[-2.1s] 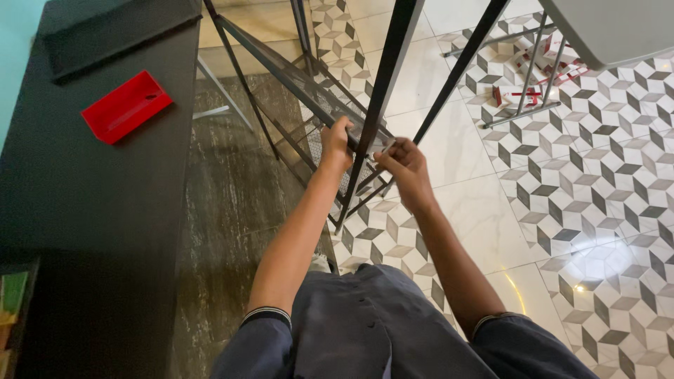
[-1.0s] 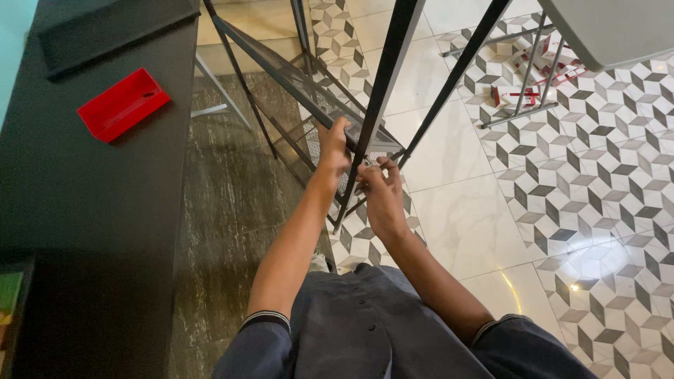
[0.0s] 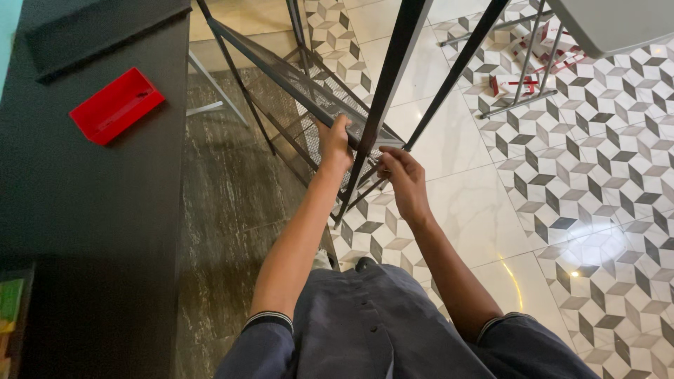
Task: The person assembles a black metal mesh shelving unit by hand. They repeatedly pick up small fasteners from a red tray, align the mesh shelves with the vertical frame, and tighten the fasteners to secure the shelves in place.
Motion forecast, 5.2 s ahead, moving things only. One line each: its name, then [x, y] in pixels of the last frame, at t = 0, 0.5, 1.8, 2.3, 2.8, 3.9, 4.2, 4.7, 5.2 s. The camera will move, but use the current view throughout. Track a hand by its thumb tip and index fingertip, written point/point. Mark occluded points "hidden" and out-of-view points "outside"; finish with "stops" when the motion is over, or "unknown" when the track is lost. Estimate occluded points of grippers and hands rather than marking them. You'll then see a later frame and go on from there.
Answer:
right hand: [386, 159]/[381, 151] [374, 156]/[387, 132] [357, 182]/[370, 168] [378, 166]/[372, 151] [389, 155]/[380, 168] [364, 178]/[352, 169] [358, 183]/[364, 170] [362, 176]/[367, 152] [387, 163]/[385, 146]

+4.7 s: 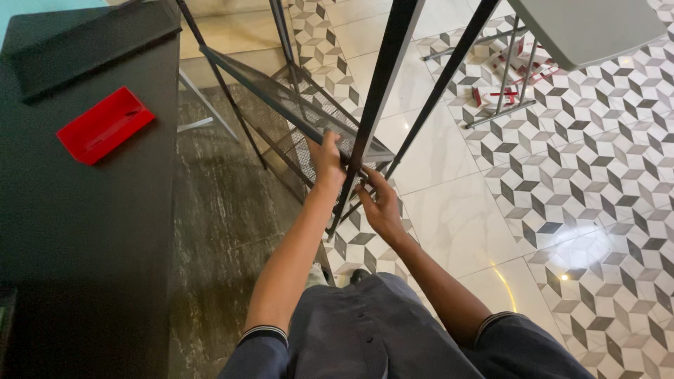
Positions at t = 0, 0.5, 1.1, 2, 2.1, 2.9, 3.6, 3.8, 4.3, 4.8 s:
small silver hex key: [363, 180] [375, 177] [384, 169] [366, 183] [367, 183] [370, 179] [368, 172] [370, 177] stops
right hand: [357, 189]/[362, 165] [382, 176]/[379, 160] [376, 167]/[377, 166] [356, 188]/[367, 165] [355, 190]/[361, 165] [383, 179]/[375, 189] [366, 181]/[370, 175] [368, 181]/[369, 173] [363, 204]/[352, 196] [379, 187]/[386, 170]

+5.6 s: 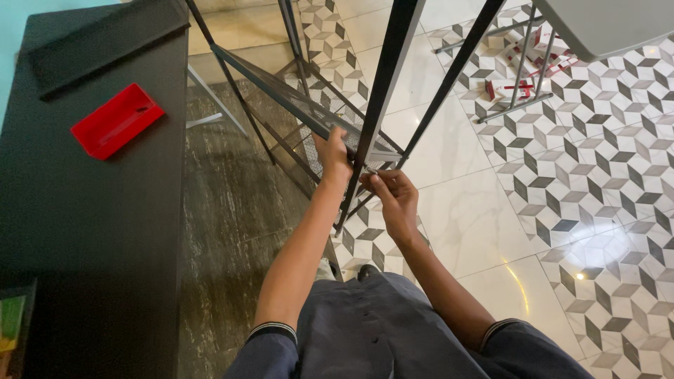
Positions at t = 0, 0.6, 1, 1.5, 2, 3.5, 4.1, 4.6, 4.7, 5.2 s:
black metal mesh shelf: [310, 105] [310, 105] [311, 105] [310, 105] [310, 108] [311, 120] [307, 119] stops
left hand: [341, 130]/[326, 119] [340, 131]/[325, 119] [341, 130]/[326, 120] [340, 131]/[324, 118] [342, 132]/[325, 120] [343, 140]/[323, 129] [338, 139]/[322, 130] stops

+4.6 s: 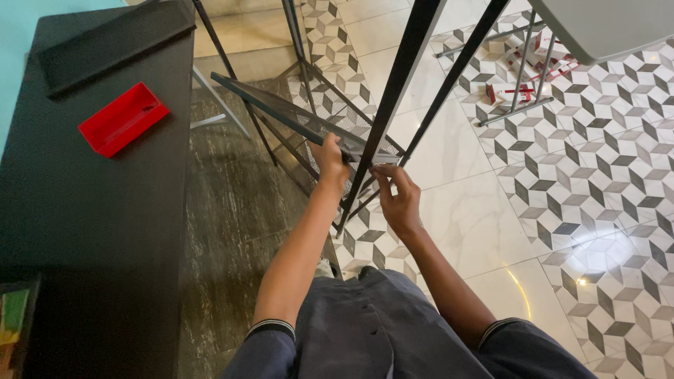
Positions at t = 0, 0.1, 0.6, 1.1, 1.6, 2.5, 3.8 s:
black metal mesh shelf: [306, 119] [307, 119] [303, 118] [303, 119] [302, 119] [312, 120] [324, 127]
left hand: [336, 137]/[317, 126] [336, 139]/[316, 128] [332, 137]/[317, 126] [333, 141]/[314, 131] [333, 140]/[315, 129] [323, 152]/[314, 146] [326, 169]/[321, 164]
right hand: [380, 174]/[379, 169] [380, 173]/[379, 169] [379, 172]/[381, 167] [371, 168]/[374, 164] [361, 171]/[368, 171] [381, 170]/[374, 166] [367, 154]/[368, 159]

